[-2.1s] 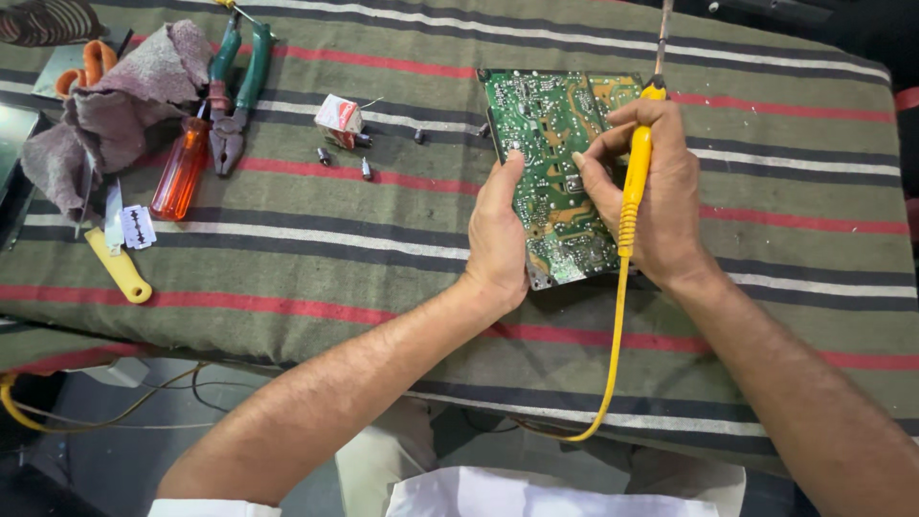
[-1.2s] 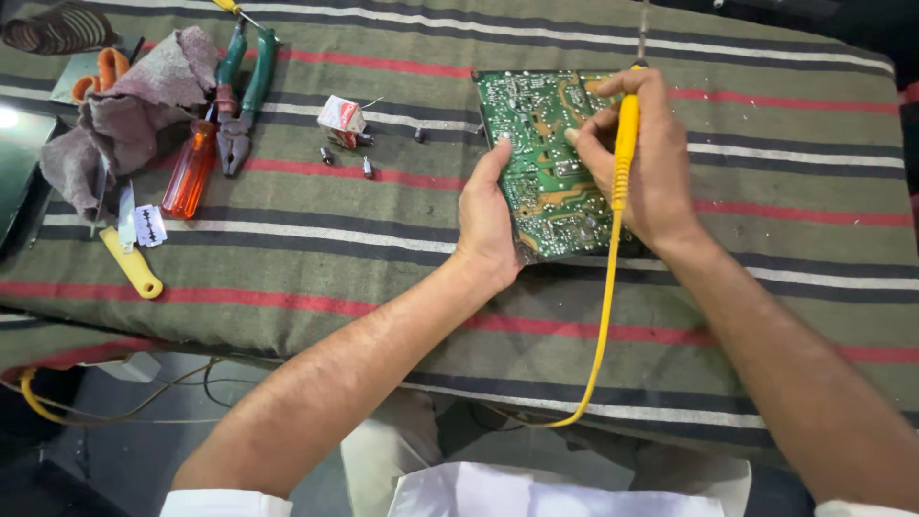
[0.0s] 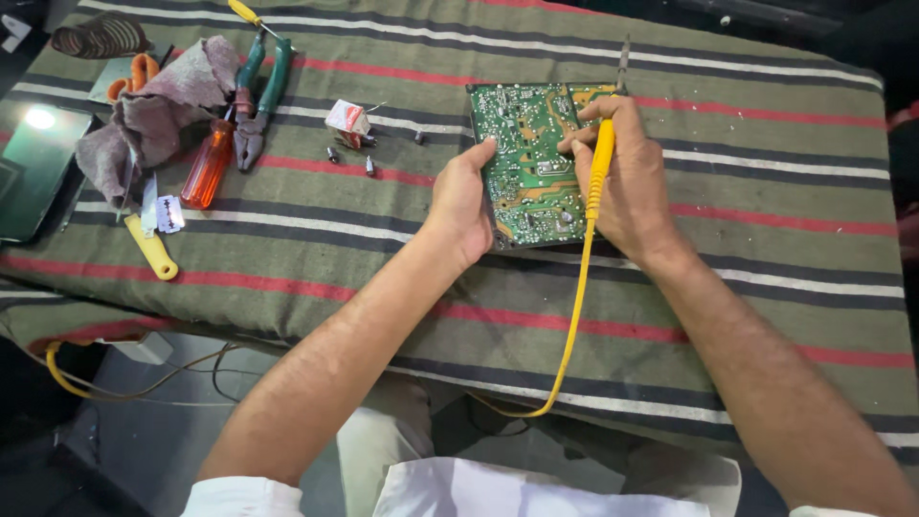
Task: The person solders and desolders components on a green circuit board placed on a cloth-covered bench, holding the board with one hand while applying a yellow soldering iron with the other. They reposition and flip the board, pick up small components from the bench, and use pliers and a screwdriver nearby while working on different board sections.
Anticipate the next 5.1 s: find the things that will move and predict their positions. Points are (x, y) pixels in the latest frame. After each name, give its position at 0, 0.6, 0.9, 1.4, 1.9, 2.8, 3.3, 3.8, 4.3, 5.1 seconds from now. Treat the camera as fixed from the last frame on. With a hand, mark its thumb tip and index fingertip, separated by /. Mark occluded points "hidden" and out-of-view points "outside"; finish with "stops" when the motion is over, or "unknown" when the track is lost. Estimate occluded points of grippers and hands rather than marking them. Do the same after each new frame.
yellow soldering iron: (603, 151) (591, 154) (602, 156) (690, 126) (708, 136) (729, 153) (720, 155) stops
solder wire spool in red and white box: (347, 122) (347, 122) (347, 122) (347, 122) (408, 127) (509, 135) (516, 139) stops
left hand: (492, 143)/(524, 145) (371, 114)/(380, 126) (380, 118)/(379, 112) (303, 87)/(312, 77) (361, 96)/(362, 82) (515, 142)/(513, 138) (515, 145)/(517, 140) (519, 147)/(518, 144) stops
right hand: (579, 145)/(589, 115) (573, 146)/(577, 121) (575, 138)/(578, 127) (652, 102)/(655, 83) (697, 130)/(681, 91) (744, 128)/(707, 143) (731, 129)/(696, 143) (729, 129)/(692, 149) stops

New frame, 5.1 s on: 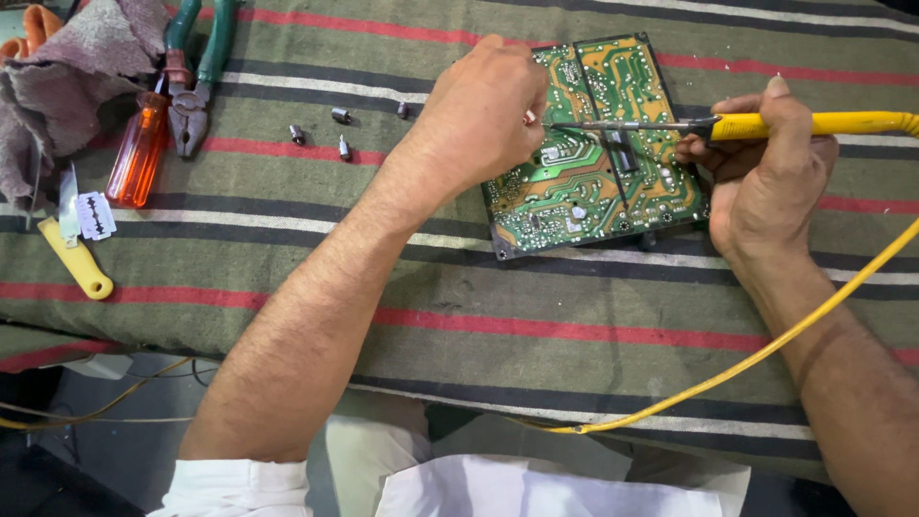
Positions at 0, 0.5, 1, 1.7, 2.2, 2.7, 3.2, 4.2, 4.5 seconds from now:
solder wire spool in red and white box: (528, 116) (526, 113) (526, 115) (524, 116) (529, 119) (533, 121) (534, 123) (507, 100) (510, 100)
left hand: (525, 125)/(522, 119) (522, 121)/(519, 117) (523, 123)/(520, 117) (521, 123)/(520, 118) (526, 126)/(523, 119) (530, 128)/(525, 120) (530, 128)/(525, 121) (513, 104)/(508, 100) (511, 100)/(511, 98)
right hand: (781, 95)/(733, 113) (786, 97)/(739, 114) (785, 94)/(735, 115) (785, 97)/(737, 116) (791, 99)/(742, 119) (792, 97)/(742, 120) (789, 94)/(737, 120) (802, 97)/(745, 128) (799, 99)/(746, 133)

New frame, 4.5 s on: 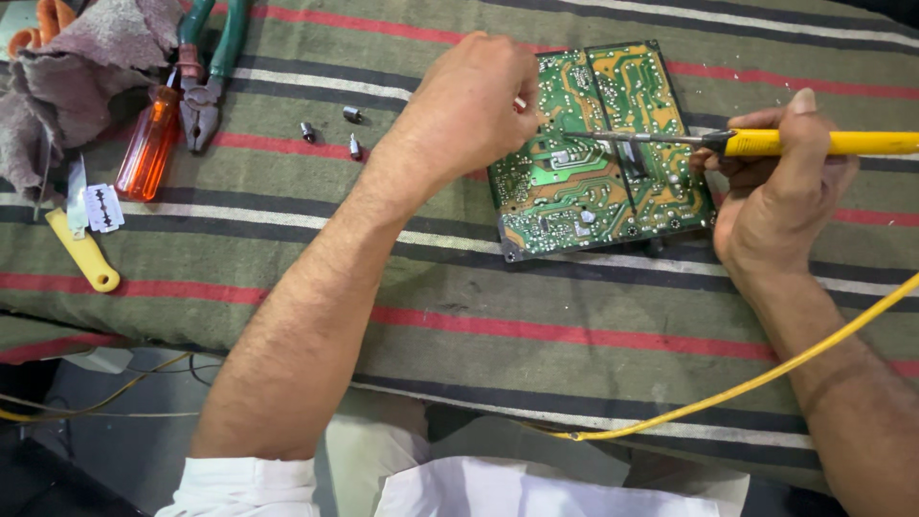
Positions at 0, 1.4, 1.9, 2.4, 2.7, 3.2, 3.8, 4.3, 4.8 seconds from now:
yellow soldering iron: (775, 142) (771, 148) (811, 125) (785, 140) (780, 152) (769, 153) (782, 146) (762, 148) (796, 130)
left hand: (521, 103)/(521, 101) (513, 99)/(511, 95) (439, 54)/(433, 49) (429, 61)/(426, 59) (434, 62)/(428, 61) (436, 63)/(432, 63) (437, 66)/(433, 65) (459, 53)/(453, 51) (545, 118)/(563, 115)
right hand: (807, 109)/(753, 142) (803, 118)/(761, 143) (855, 121)/(800, 122) (822, 118)/(768, 138) (811, 122)/(755, 151) (797, 122)/(739, 149) (809, 116)/(756, 144) (797, 115)/(740, 138) (837, 112)/(771, 130)

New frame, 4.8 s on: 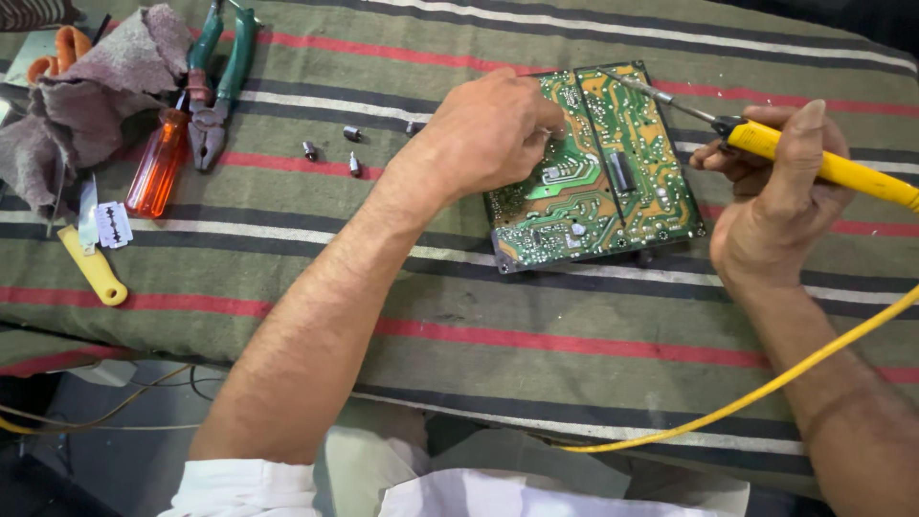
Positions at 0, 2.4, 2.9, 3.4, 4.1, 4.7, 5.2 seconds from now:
yellow soldering iron: (775, 145) hidden hidden hidden (738, 166) (737, 165) (759, 150)
solder wire spool in red and white box: hidden hidden hidden hidden (422, 138) (391, 117) (391, 117)
left hand: (537, 136)/(554, 132) (458, 68)/(459, 52) (467, 50)/(475, 32) (462, 71)/(462, 54) (463, 82)/(443, 83) outside (358, 127)/(355, 112)

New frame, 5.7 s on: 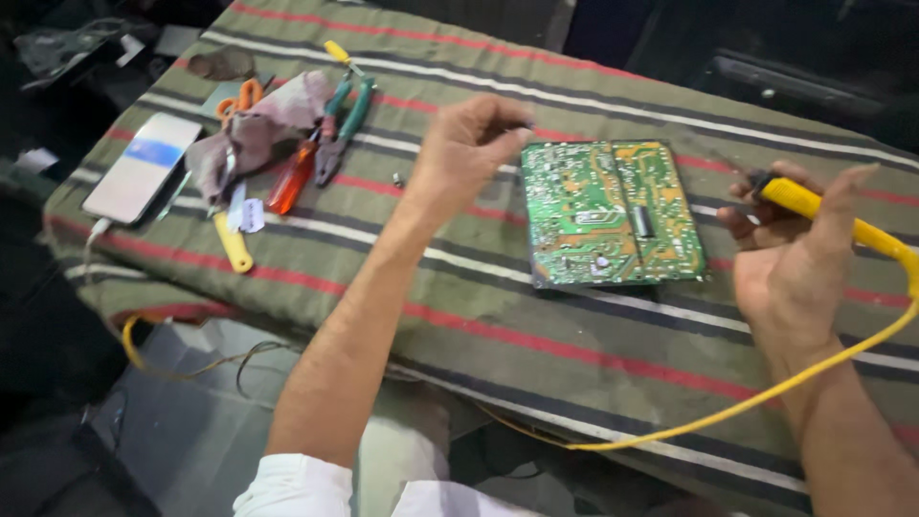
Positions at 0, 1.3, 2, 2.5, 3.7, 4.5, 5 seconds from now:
yellow soldering iron: (804, 201) (790, 221) stops
small black capacitor: (526, 134) (600, 167) stops
left hand: (523, 136)/(525, 124) (604, 181)/(599, 163) (606, 185)/(597, 169) (605, 184)/(598, 169) (603, 180)/(606, 168) (603, 179)/(606, 166) (604, 183)/(597, 169)
right hand: (858, 189)/(782, 187) (835, 180)/(778, 208) stops

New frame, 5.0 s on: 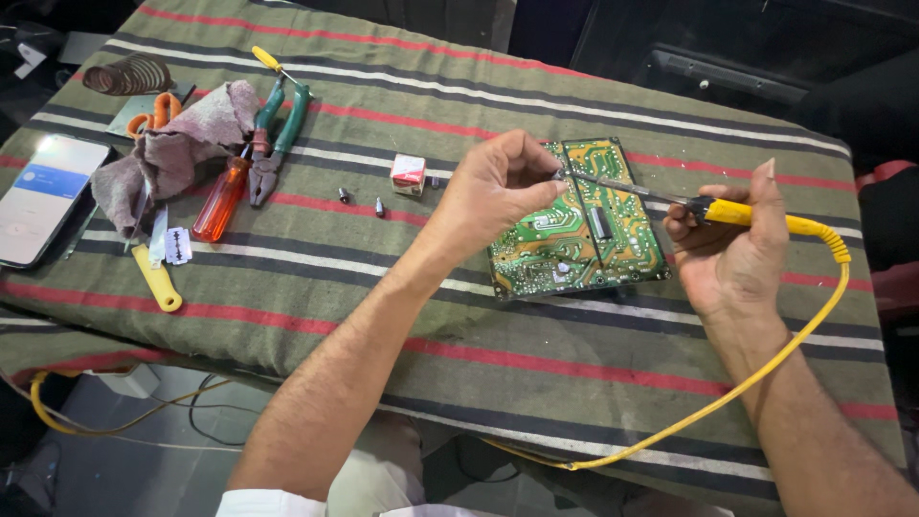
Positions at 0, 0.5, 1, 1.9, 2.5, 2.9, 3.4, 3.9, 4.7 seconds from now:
yellow soldering iron: (740, 214) (734, 212) (757, 208) (685, 282) (686, 283) (702, 280) (678, 262) (665, 273) (653, 275)
small black capacitor: (557, 175) (554, 178) (555, 170) (523, 150) (523, 152) (531, 151) (594, 207) (592, 218) hidden
left hand: (560, 186)/(552, 172) (561, 189)/(544, 176) (557, 182)/(549, 170) (524, 160)/(522, 150) (524, 162)/(524, 153) (533, 163)/(532, 152) (590, 220)/(597, 202) (584, 229)/(593, 216) (563, 229)/(564, 218)
right hand: (780, 171)/(724, 199) (772, 171)/(725, 198) (812, 169)/(743, 190) (630, 258)/(639, 241) (626, 255)/(637, 238) (643, 240)/(650, 228) (622, 227)/(630, 213) (617, 232)/(623, 221) (619, 237)/(622, 223)

